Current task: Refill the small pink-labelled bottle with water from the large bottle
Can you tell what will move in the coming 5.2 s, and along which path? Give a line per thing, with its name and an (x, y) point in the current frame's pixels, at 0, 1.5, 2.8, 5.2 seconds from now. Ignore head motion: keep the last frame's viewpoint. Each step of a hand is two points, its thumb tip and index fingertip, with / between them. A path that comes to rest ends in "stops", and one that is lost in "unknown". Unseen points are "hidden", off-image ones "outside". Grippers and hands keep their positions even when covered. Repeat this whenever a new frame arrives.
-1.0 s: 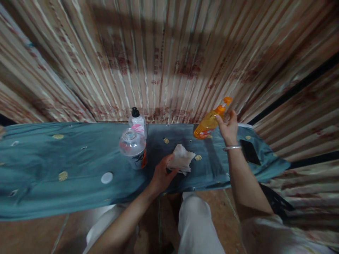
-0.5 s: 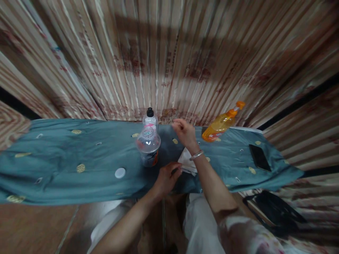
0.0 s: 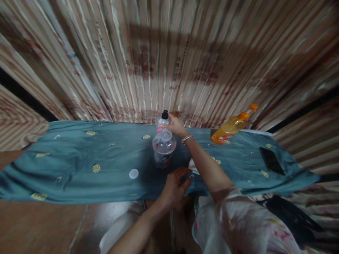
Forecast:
small pink-labelled bottle: (164, 125) (204, 184) (197, 177) hidden
small black bottle cap: (165, 115) (218, 152) (210, 153) (209, 154)
left hand: (191, 178)/(194, 174) (208, 187)/(199, 173) (199, 183)/(191, 171) unknown
right hand: (156, 124)/(161, 117) (209, 155)/(203, 152) (209, 156)/(202, 152) (206, 157)/(204, 153)

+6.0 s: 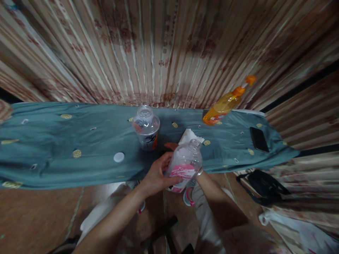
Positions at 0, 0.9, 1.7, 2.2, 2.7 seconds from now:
small pink-labelled bottle: (183, 166) (192, 141) (197, 131) (194, 130) (194, 130)
large clear bottle with silver and orange label: (147, 130) (147, 130) (147, 130) (145, 127) (149, 122)
left hand: (186, 181)/(180, 159) (186, 159)/(174, 137) (152, 146)/(126, 126) (155, 144)/(140, 132) (158, 141)/(141, 128)
right hand: (168, 149)/(166, 148) (195, 147)/(192, 140) (190, 138)/(195, 131) (187, 141)/(193, 137) (187, 140)/(193, 137)

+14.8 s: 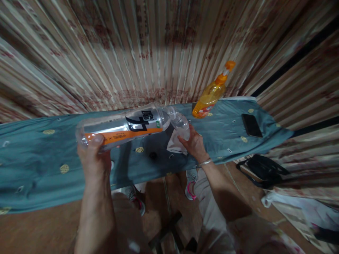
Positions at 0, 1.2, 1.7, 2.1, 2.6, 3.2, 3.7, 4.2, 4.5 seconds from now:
left hand: (105, 135)/(97, 126) (108, 134)/(97, 122) (108, 135)/(97, 120) (109, 134)/(97, 119) (108, 134)/(97, 120) (109, 134)/(96, 120) (109, 135)/(97, 119) stops

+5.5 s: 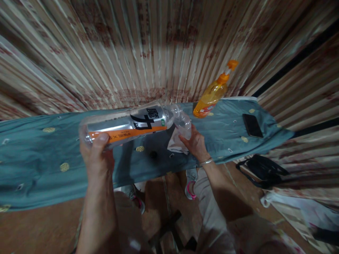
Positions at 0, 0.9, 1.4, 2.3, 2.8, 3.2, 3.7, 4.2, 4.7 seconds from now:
left hand: (112, 133)/(97, 119) (112, 133)/(96, 118) (111, 133)/(97, 119) (111, 134)/(100, 125) (112, 134)/(101, 119) (112, 133)/(99, 117) (112, 133)/(99, 120) stops

